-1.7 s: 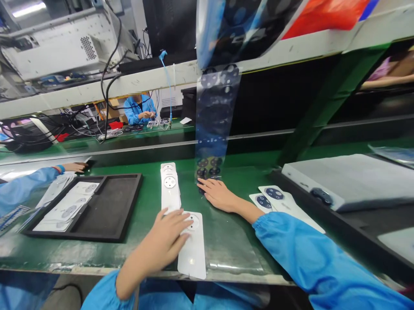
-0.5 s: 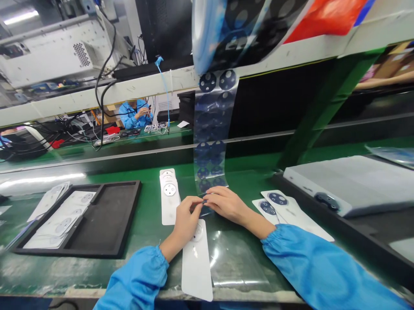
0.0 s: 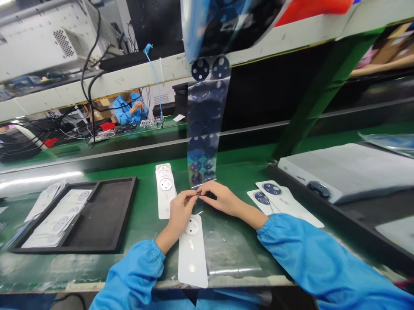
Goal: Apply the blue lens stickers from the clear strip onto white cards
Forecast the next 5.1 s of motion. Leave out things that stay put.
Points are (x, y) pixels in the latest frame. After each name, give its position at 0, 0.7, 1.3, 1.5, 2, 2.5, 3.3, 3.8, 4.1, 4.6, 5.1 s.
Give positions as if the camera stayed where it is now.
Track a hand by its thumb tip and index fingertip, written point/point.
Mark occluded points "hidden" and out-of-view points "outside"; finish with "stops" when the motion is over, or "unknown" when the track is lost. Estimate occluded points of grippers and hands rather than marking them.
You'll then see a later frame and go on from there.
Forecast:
white card: (192, 251) (192, 251) (192, 251) (192, 251) (193, 246) (193, 241) (195, 246) stops
round blue lens sticker: (197, 193) (204, 195) (194, 200) (195, 197) (198, 234) (203, 242) (203, 243) (203, 244) (203, 243) (203, 242) (200, 236)
clear strip of blue stickers: (204, 138) (206, 149) stops
left hand: (197, 196)/(197, 193) (205, 210)/(212, 203) (200, 195)/(199, 200) (191, 202)/(180, 190) (207, 296)/(199, 266) (192, 269)/(205, 254) (199, 275)/(202, 253) (199, 275)/(202, 253) (198, 272)/(202, 253) (199, 273)/(201, 252) (201, 278)/(200, 256)
right hand: (201, 196)/(201, 197) (214, 205)/(220, 205) (200, 196)/(201, 198) (202, 196)/(205, 197) (196, 222)/(199, 223) (197, 222)/(200, 225) (197, 219)/(198, 223) (198, 219)/(198, 223) (197, 220)/(198, 224) (196, 221)/(199, 227) (191, 225)/(197, 221)

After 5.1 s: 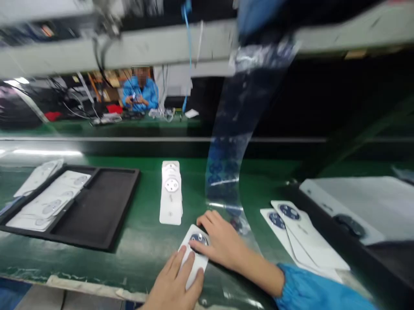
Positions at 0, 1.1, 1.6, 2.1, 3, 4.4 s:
white card: (193, 256) (296, 219) (301, 222) (305, 226) stops
round blue lens sticker: (199, 241) (290, 197) (290, 200) (289, 204) stops
round blue lens sticker: hidden hidden hidden hidden (217, 201) (205, 211)
clear strip of blue stickers: (231, 151) (231, 151) (231, 151) (231, 151) (216, 141) (227, 132)
left hand: (198, 291)/(201, 268) outside unknown
right hand: (194, 232)/(201, 229) (312, 217)/(317, 199) unknown

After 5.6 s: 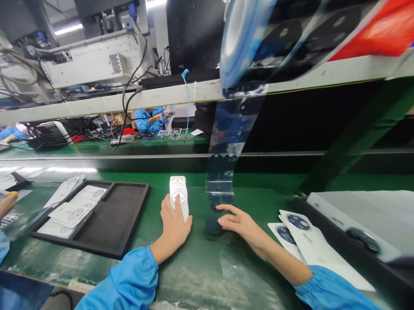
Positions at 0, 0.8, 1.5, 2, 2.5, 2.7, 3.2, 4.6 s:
white card: (180, 207) (201, 274) (200, 264) (198, 265) (196, 267) (191, 267) stops
round blue lens sticker: (214, 226) (213, 224) hidden hidden (204, 234) (204, 238) (204, 248) (204, 250)
left hand: (188, 216)/(179, 195) (192, 302)/(206, 286) (191, 306)/(193, 292) unknown
right hand: (219, 219)/(216, 210) (218, 219)/(216, 218) unknown

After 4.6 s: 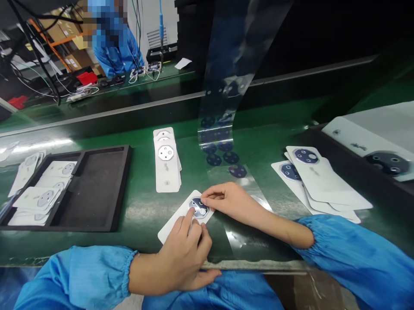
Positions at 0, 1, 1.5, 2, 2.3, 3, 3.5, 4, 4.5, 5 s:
white card: (185, 220) (185, 223) (199, 224) (299, 153) (316, 167) (327, 172) stops
white card: (167, 167) (167, 167) (167, 167) (167, 167) (166, 164) (188, 191) (216, 238) stops
round blue lens sticker: (199, 208) (197, 210) (203, 215) (307, 125) (305, 140) (308, 152) stops
round blue lens sticker: hidden hidden hidden hidden hidden hidden (217, 167) (218, 169) (191, 192) (198, 195)
clear strip of blue stickers: (221, 103) (221, 103) (221, 103) (221, 103) (221, 103) (219, 102) (220, 104) (217, 107) (219, 114) (219, 114)
left hand: (222, 278)/(206, 227) (205, 231)/(204, 226) (210, 238)/(213, 230) (201, 226)/(200, 199) (173, 191)/(179, 178) (192, 207)/(192, 194) (208, 255)/(218, 216) (210, 256)/(218, 216) (196, 204)/(190, 194) (198, 210)/(197, 202)
right hand: (202, 200)/(199, 203) (197, 195)/(203, 200) (199, 201)/(206, 204) (308, 120)/(295, 115) (279, 138)/(297, 133) (202, 169)/(201, 143) (209, 170)/(203, 164) (207, 178)/(212, 178) (207, 177)/(190, 188) (204, 191)/(202, 185)

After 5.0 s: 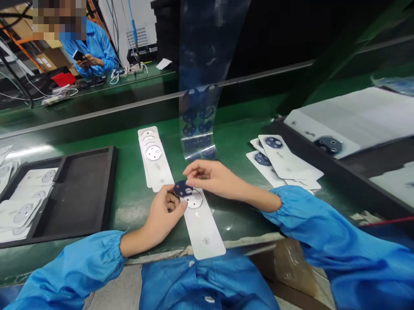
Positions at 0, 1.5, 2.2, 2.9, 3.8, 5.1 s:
white card: (202, 223) (197, 225) (197, 225) (196, 217) (198, 217) (284, 154)
white card: (158, 166) (158, 166) (158, 166) (158, 166) (158, 166) (181, 214)
round blue lens sticker: (183, 189) (194, 201) (193, 201) (193, 203) (192, 196) (269, 141)
left hand: (184, 202)/(183, 196) (196, 245)/(206, 230) (195, 245)/(206, 231) (202, 243)/(206, 229) (210, 264)/(206, 227) (197, 234)/(200, 206)
right hand: (188, 183)/(186, 178) (192, 191)/(193, 193) (192, 192)/(192, 194) (190, 187)/(191, 183) (186, 184)/(189, 189) (196, 166)/(187, 153)

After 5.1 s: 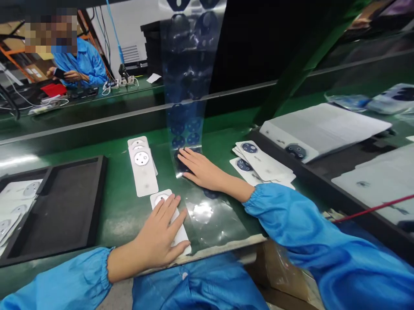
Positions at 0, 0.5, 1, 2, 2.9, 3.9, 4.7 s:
round blue lens sticker: hidden (185, 168) (187, 173) (168, 201) (165, 200) (166, 200) (168, 203)
clear strip of blue stickers: (186, 121) (189, 121) (185, 122) (182, 133) stops
left hand: (186, 242)/(189, 213) (188, 251)/(196, 216) (188, 250)/(196, 217) (169, 208)/(164, 186) (191, 260)/(186, 228) (189, 258)/(187, 230) (190, 262)/(186, 229)
right hand: (184, 173)/(176, 161) (182, 173)/(175, 167) (182, 178)/(183, 175) (172, 194)/(173, 194) (164, 196)/(166, 197) (164, 195)/(166, 198) (163, 193)/(170, 189)

